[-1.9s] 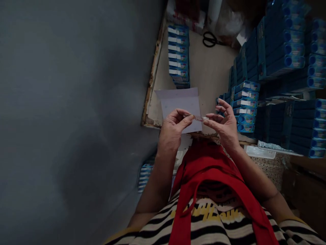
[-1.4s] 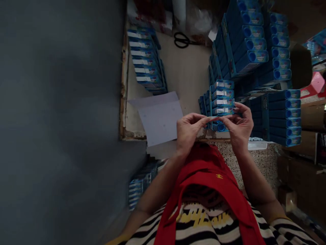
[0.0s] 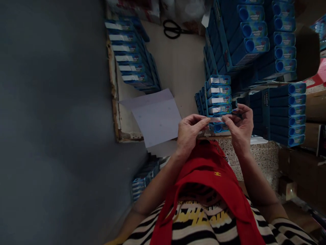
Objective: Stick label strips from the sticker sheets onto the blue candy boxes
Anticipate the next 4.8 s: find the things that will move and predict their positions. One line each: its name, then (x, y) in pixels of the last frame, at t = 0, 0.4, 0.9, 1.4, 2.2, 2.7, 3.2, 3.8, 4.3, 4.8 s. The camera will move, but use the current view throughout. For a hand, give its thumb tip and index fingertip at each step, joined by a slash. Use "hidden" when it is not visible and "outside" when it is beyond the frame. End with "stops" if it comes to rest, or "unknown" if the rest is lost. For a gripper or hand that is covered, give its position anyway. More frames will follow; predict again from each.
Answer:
white label strip: hidden hidden hidden hidden (234, 108) (217, 121) (213, 131) (216, 133) (215, 130) (216, 130)
left hand: (212, 118)/(207, 120) (212, 120)/(208, 122) (213, 118)/(210, 121) (214, 118)/(211, 120) (205, 106)/(201, 103) (218, 115)/(210, 114) (209, 127)/(204, 130) (212, 132)/(209, 135) (211, 129)/(209, 132) (212, 128)/(210, 131)
right hand: (222, 116)/(235, 105) (222, 118)/(235, 108) (223, 118)/(233, 105) (223, 117)/(233, 104) (226, 118)/(231, 103) (213, 130)/(213, 116) (218, 133)/(225, 122) (221, 129)/(230, 121) (220, 125)/(227, 120) (218, 124)/(232, 122)

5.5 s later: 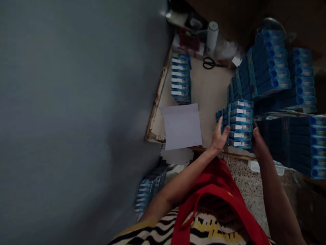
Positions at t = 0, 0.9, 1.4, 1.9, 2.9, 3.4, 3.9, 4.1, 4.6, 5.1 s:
white sticker sheet: (182, 127) (182, 127) (181, 128) (187, 145) (192, 151) (189, 138) (184, 132) stops
bundle of blue candy boxes: (239, 125) (170, 60) (170, 66) stops
white label strip: (238, 135) (168, 71) stops
white label strip: (237, 144) (166, 80) stops
white label strip: hidden hidden hidden hidden hidden (207, 131) (226, 118) (228, 112) stops
white label strip: hidden hidden hidden hidden hidden (214, 145) (231, 129) (231, 123) (231, 120) (234, 116)
left hand: (230, 124)/(225, 117) (147, 58)/(160, 64) (166, 118)/(167, 118) (182, 133)/(180, 131) (182, 131)/(183, 135) (199, 123)/(200, 124) (222, 116)/(220, 119) (223, 111)/(222, 113) stops
right hand: (254, 127)/(248, 121) (189, 64)/(189, 65) (196, 110)/(193, 111) (201, 132)/(199, 133) (192, 136)/(189, 134) (211, 130)/(213, 133) (232, 116)/(231, 119) (233, 111)/(233, 113) (232, 108)/(232, 110) (231, 106)/(235, 111)

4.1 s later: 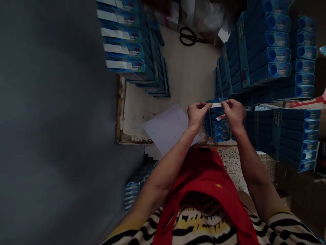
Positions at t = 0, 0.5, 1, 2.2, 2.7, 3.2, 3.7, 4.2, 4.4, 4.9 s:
white sticker sheet: (167, 130) (167, 130) (167, 130) (167, 130) (167, 130) (168, 130) (170, 135) (175, 143) (175, 146) (172, 149)
white label strip: (221, 118) (220, 113) (224, 109) (217, 110) (217, 109) stops
left hand: (212, 104)/(210, 106) (211, 100)/(210, 102) (213, 101)/(208, 103) (213, 110)/(210, 113) (213, 108)/(209, 111) (189, 106)/(183, 100) (168, 132)/(172, 134) (170, 127)/(174, 127) (170, 127)/(173, 126) (169, 129)/(172, 129)
right hand: (223, 103)/(222, 106) (221, 99)/(221, 102) (221, 98)/(225, 103) (222, 108)/(230, 103) (222, 105)/(230, 101) (228, 106)/(230, 105) (181, 122)/(179, 110) (180, 120)/(177, 119) (178, 122)/(171, 120) (181, 133)/(176, 131)

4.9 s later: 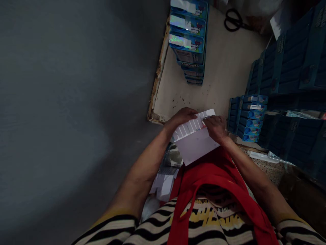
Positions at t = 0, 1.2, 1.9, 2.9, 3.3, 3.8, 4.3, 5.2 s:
white sticker sheet: (196, 137) (192, 118) (192, 118) (192, 118) (192, 118) (192, 118) (192, 118) (190, 129)
white label strip: hidden (254, 134) (254, 131) (256, 127) (252, 126) (250, 124) stops
left hand: (197, 118)/(199, 118) (247, 114)/(243, 115) (246, 112)/(241, 113) (255, 128)/(246, 130) (245, 124)/(240, 128) (243, 122)/(240, 125) (233, 113)/(229, 111) (197, 123)/(194, 114)
right hand: (207, 124)/(202, 121) (257, 115)/(255, 118) (255, 114)/(255, 116) (262, 120)/(266, 119) (257, 124)/(265, 123) (254, 121)/(260, 121) (256, 122)/(259, 122) (205, 115)/(202, 115)

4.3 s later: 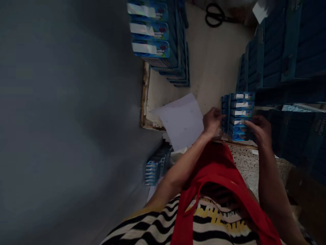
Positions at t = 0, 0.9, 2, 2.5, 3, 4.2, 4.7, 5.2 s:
white sticker sheet: (181, 121) (181, 132) (179, 134) (179, 135) (178, 134) (177, 124) stops
white label strip: hidden hidden hidden hidden (195, 121) (237, 132) (236, 130) (237, 128)
left hand: (222, 113)/(218, 111) (188, 125)/(184, 117) (186, 119)/(188, 118) (188, 118)/(190, 119) (186, 115)/(187, 117) (231, 132)/(232, 134) (230, 130)/(230, 131) (228, 128)/(226, 130)
right hand: (246, 120)/(250, 119) (195, 117)/(193, 117) (194, 121)/(191, 114) (194, 122)/(193, 115) (196, 123)/(194, 120) (245, 131)/(245, 134) (242, 127)/(243, 130) (244, 126)/(251, 126)

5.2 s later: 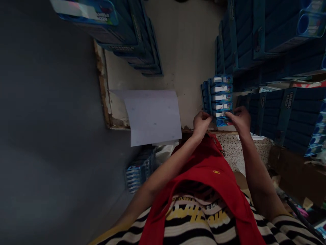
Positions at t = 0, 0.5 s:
left hand: (211, 116)/(209, 117) (227, 128)/(223, 124)

